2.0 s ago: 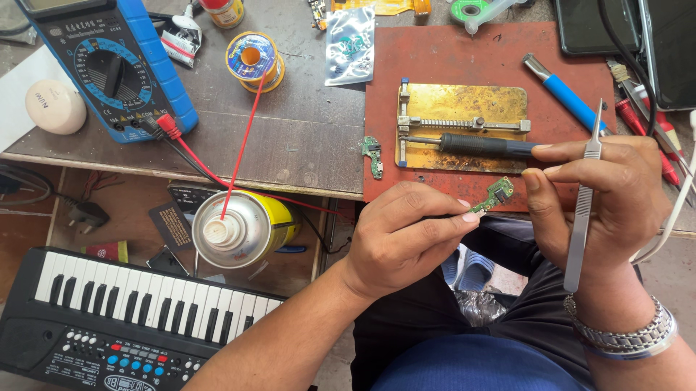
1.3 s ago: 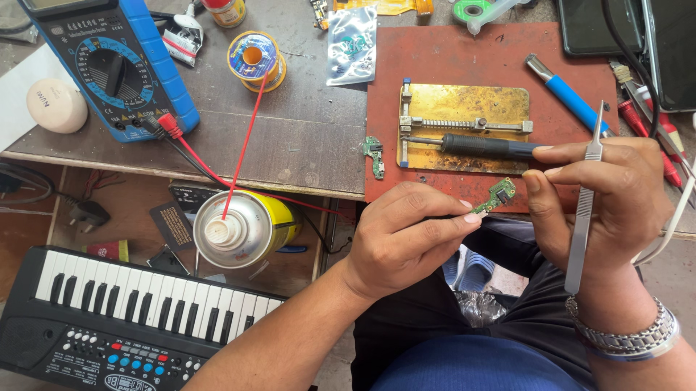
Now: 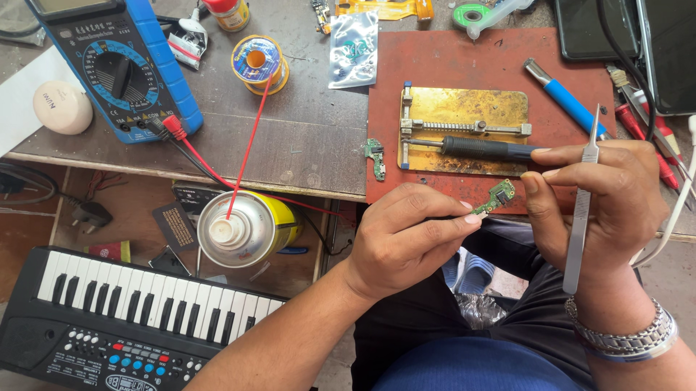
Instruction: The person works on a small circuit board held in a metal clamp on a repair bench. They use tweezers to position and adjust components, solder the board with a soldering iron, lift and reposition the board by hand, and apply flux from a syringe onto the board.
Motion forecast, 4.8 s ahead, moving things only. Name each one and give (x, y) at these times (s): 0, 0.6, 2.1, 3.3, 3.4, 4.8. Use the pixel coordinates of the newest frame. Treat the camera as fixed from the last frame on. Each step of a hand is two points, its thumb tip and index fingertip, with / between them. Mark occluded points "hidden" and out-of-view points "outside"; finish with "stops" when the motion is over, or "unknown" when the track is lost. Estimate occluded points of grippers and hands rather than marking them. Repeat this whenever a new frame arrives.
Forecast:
small green circuit board: (497, 197) (496, 198) (454, 127) (433, 110) (433, 110) (441, 112)
silver metal tweezers: (583, 201) (583, 202) (598, 180) (596, 173) (596, 173) (574, 178)
left hand: (469, 230)/(474, 221) (469, 230)/(476, 222) (451, 162)/(454, 154) (435, 145)/(433, 137) (434, 143)/(429, 136) (438, 145)/(438, 136)
right hand: (527, 174)/(556, 177) (529, 174)/(557, 179) (534, 153)/(569, 151) (535, 148)/(569, 146) (535, 148)/(571, 146) (515, 164)/(532, 143)

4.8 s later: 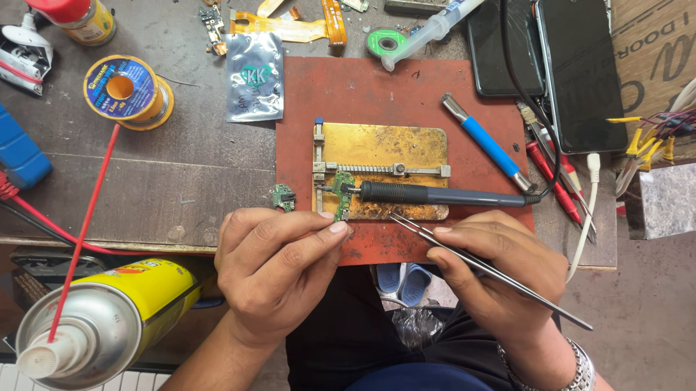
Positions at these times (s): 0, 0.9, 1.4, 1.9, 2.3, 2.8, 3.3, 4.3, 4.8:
silver metal tweezers: (489, 270) (482, 274) (482, 275) (485, 274) (547, 241) (532, 213) (527, 214) (539, 233) (502, 285)
right hand: (430, 248)/(446, 225) (425, 245)/(439, 230) (427, 246)/(440, 231) (429, 244)/(442, 230) (513, 223)/(507, 213) (563, 203)/(541, 217) (556, 202)/(546, 224) (539, 224)/(515, 221) (446, 255)/(461, 241)

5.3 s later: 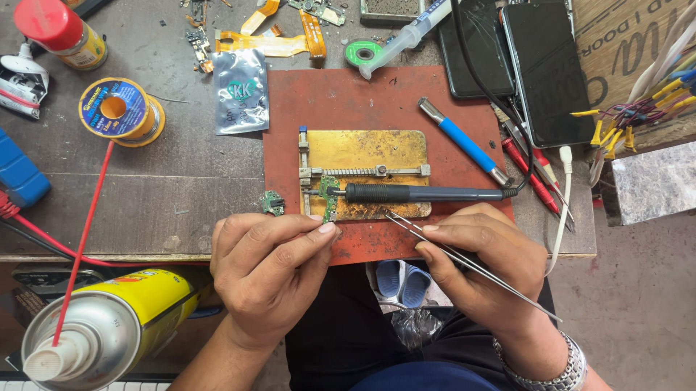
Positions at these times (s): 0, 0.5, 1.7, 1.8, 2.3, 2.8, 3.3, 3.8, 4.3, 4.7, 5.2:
small green circuit board: (329, 197) (329, 196) (331, 199) (331, 199) (331, 202) (331, 201) (330, 201) (328, 206) (302, 210) (300, 209) (337, 212)
silver metal tweezers: (473, 266) (475, 268) (473, 294) (476, 295) (466, 314) (466, 321) (494, 306) (553, 303) (577, 323) (480, 259) (589, 261)
black and grey soldering iron: (411, 193) (411, 193) (411, 193) (411, 193) (411, 193) (411, 193) (411, 193) (411, 193) (411, 193) (417, 204) (485, 178)
right hand: (421, 243)/(433, 226) (422, 243)/(434, 228) (433, 269)/(433, 251) (434, 270)/(435, 252) (423, 289)/(422, 267) (428, 293)/(412, 265) (443, 276)/(428, 259) (492, 280)/(506, 255) (520, 250)/(488, 236) (436, 236)/(431, 200) (510, 212)/(522, 177)

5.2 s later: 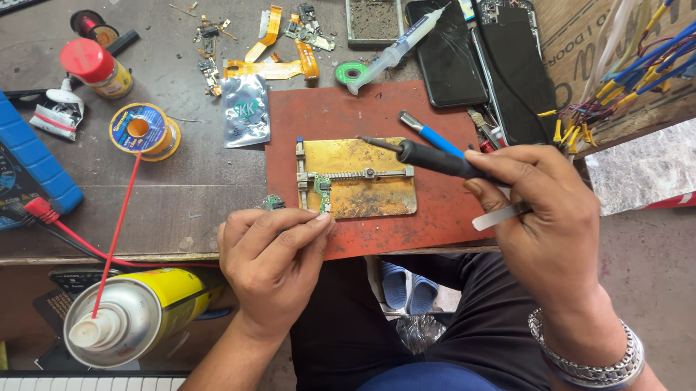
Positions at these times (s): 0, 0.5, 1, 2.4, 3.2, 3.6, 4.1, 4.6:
small green circuit board: (323, 192) (341, 196) (348, 201) hidden (395, 214) stops
silver metal tweezers: (517, 210) (488, 216) (526, 239) (626, 231) outside outside stops
black and grey soldering iron: (457, 166) (437, 184) (441, 184) (440, 215) (564, 217) (563, 209) (583, 177) (566, 182)
left hand: (328, 225)/(323, 221) (336, 226)/(336, 213) (341, 232)/(336, 224) (529, 298)/(524, 263) outside/(675, 296) (666, 287)/(651, 290) (459, 381)/(458, 354) outside/(130, 384)
right hand: (468, 185)/(472, 153) (450, 198)/(450, 170) (462, 207)/(467, 172) (559, 223)/(556, 194) outside/(670, 245) (633, 278)/(601, 208) (677, 242)/(647, 190) (641, 228)/(603, 176)

